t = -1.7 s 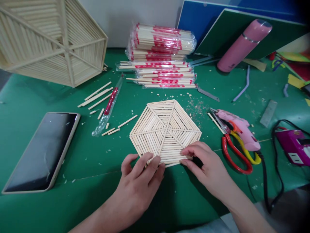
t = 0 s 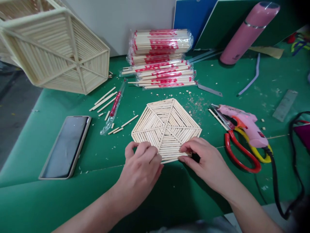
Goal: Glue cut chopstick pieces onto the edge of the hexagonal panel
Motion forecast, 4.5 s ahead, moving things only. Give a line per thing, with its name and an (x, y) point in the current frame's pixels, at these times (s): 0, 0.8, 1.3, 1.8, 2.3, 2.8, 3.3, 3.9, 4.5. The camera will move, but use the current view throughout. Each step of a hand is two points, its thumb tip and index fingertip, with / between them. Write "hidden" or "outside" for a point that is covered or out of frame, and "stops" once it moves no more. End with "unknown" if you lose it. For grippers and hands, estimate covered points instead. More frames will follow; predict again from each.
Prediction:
left hand: (159, 160)/(160, 165) (159, 161)/(159, 166) (160, 161)/(159, 166) (172, 168)/(178, 161) (178, 169)/(177, 165) (175, 170)/(177, 162) (168, 165)/(171, 159) stops
right hand: (182, 156)/(182, 155) (180, 155)/(182, 155) (181, 156)/(182, 156) (185, 153)/(183, 151) (184, 154)/(183, 152) (182, 155)/(182, 151) (181, 155)/(181, 153) (182, 155)/(180, 153) (191, 158)/(185, 157)

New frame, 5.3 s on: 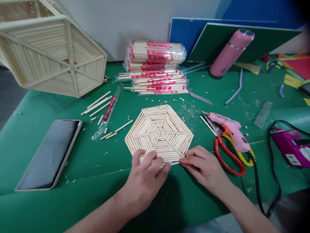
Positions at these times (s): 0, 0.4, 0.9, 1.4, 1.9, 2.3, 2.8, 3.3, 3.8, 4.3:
left hand: (165, 171)/(170, 165) (150, 171)/(152, 166) (165, 173)/(169, 170) (166, 170)/(169, 168) (157, 169)/(160, 165) (151, 169)/(155, 165) (151, 167)/(155, 165) (152, 167)/(155, 166) (151, 171)/(155, 165) (149, 173)/(155, 171)
right hand: (185, 163)/(179, 164) (185, 165)/(180, 164) (184, 164)/(179, 164) (185, 164)/(179, 164) (184, 165)/(180, 163) (174, 162)/(175, 163) stops

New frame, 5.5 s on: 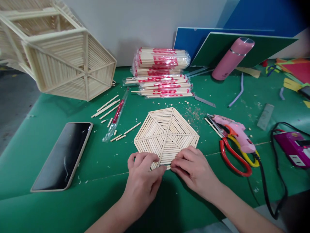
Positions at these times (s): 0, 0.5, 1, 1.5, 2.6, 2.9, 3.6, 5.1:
hexagonal chopstick panel: (167, 138) (167, 138) (165, 139) (165, 140) (169, 145) (169, 145) (169, 141) (166, 143)
left hand: (158, 170)/(168, 171) (162, 169)/(165, 163) (162, 168)/(165, 163) (162, 168)/(165, 163) (163, 176)/(164, 169) (164, 178)/(165, 170) (143, 152)/(143, 143) (169, 184)/(175, 174)
right hand: (174, 168)/(173, 169) (178, 167)/(178, 160) (185, 165)/(190, 134) (185, 163)/(191, 133) (190, 156)/(193, 135) (187, 165)/(193, 140) (186, 165)/(193, 137) (218, 152)/(213, 147)

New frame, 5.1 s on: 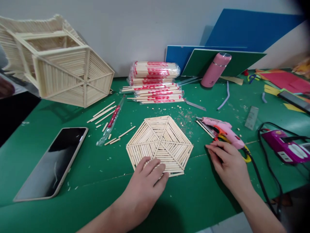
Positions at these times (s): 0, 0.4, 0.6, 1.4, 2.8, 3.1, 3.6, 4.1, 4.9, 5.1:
left hand: (163, 188)/(169, 176) (163, 185)/(172, 174) (164, 185)/(172, 174) (168, 184)/(179, 172) (172, 179)/(181, 168) (154, 177)/(161, 167) (153, 181)/(156, 180) (153, 184)/(157, 174) (105, 138)/(106, 142) (111, 136)/(107, 142)
right hand: (210, 152)/(205, 147) (188, 173)/(182, 167) (187, 172)/(181, 170) (190, 167)/(186, 164) (193, 162)/(188, 159) (188, 171)/(185, 165) (182, 176)/(178, 176) (183, 177)/(183, 171) (189, 169)/(186, 164) (189, 169)/(186, 164)

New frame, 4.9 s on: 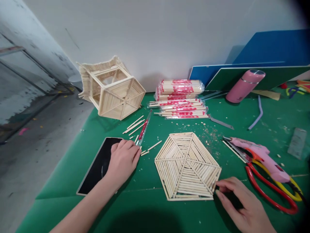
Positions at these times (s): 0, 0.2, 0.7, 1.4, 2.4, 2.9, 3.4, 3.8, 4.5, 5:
short chopstick piece: (143, 152) (143, 152) (143, 152) (143, 152) (143, 152) (143, 154) (167, 186) outside (206, 194) (196, 180)
tiny chopstick stub: hidden hidden hidden outside (162, 171) (148, 152) (148, 152) (148, 152) hidden hidden
left hand: (140, 150)/(140, 153) (144, 148)/(140, 152) (144, 146)/(140, 149) outside (158, 172)/(161, 171) (142, 156)/(141, 158) (143, 159)/(140, 162) outside (212, 197)/(209, 212) (201, 182)/(199, 193)
right hand: (220, 194)/(217, 188) (219, 194)/(217, 188) (223, 190)/(219, 184) (212, 232)/(207, 231) (211, 197)/(204, 189) (208, 193)/(202, 187) (212, 192)/(206, 184) outside (297, 187)/(303, 177) (273, 168)/(277, 158)

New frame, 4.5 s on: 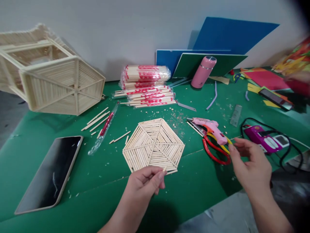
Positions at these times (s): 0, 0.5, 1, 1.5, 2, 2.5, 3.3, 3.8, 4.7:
pink hot glue gun: (212, 127) (210, 126) (215, 111) (215, 115) stops
red and yellow scissors: (211, 141) (211, 141) (211, 141) (210, 140) (200, 154) (188, 173) (187, 179) (187, 181) (185, 182)
short chopstick piece: (164, 170) (158, 161) (153, 160) (163, 170) (150, 157) (157, 153) (162, 159) (163, 158) (164, 163)
left hand: (168, 172)/(166, 184) (160, 162)/(159, 172) (154, 160)/(156, 166) (163, 171)/(164, 176) (152, 158)/(153, 164) (158, 156)/(160, 158) (159, 163)/(168, 169) (160, 164)/(167, 172) (161, 168)/(166, 179)
right hand: (229, 146)/(233, 139) (219, 137)/(222, 130) (223, 121)/(224, 114) (217, 142)/(216, 136) unknown

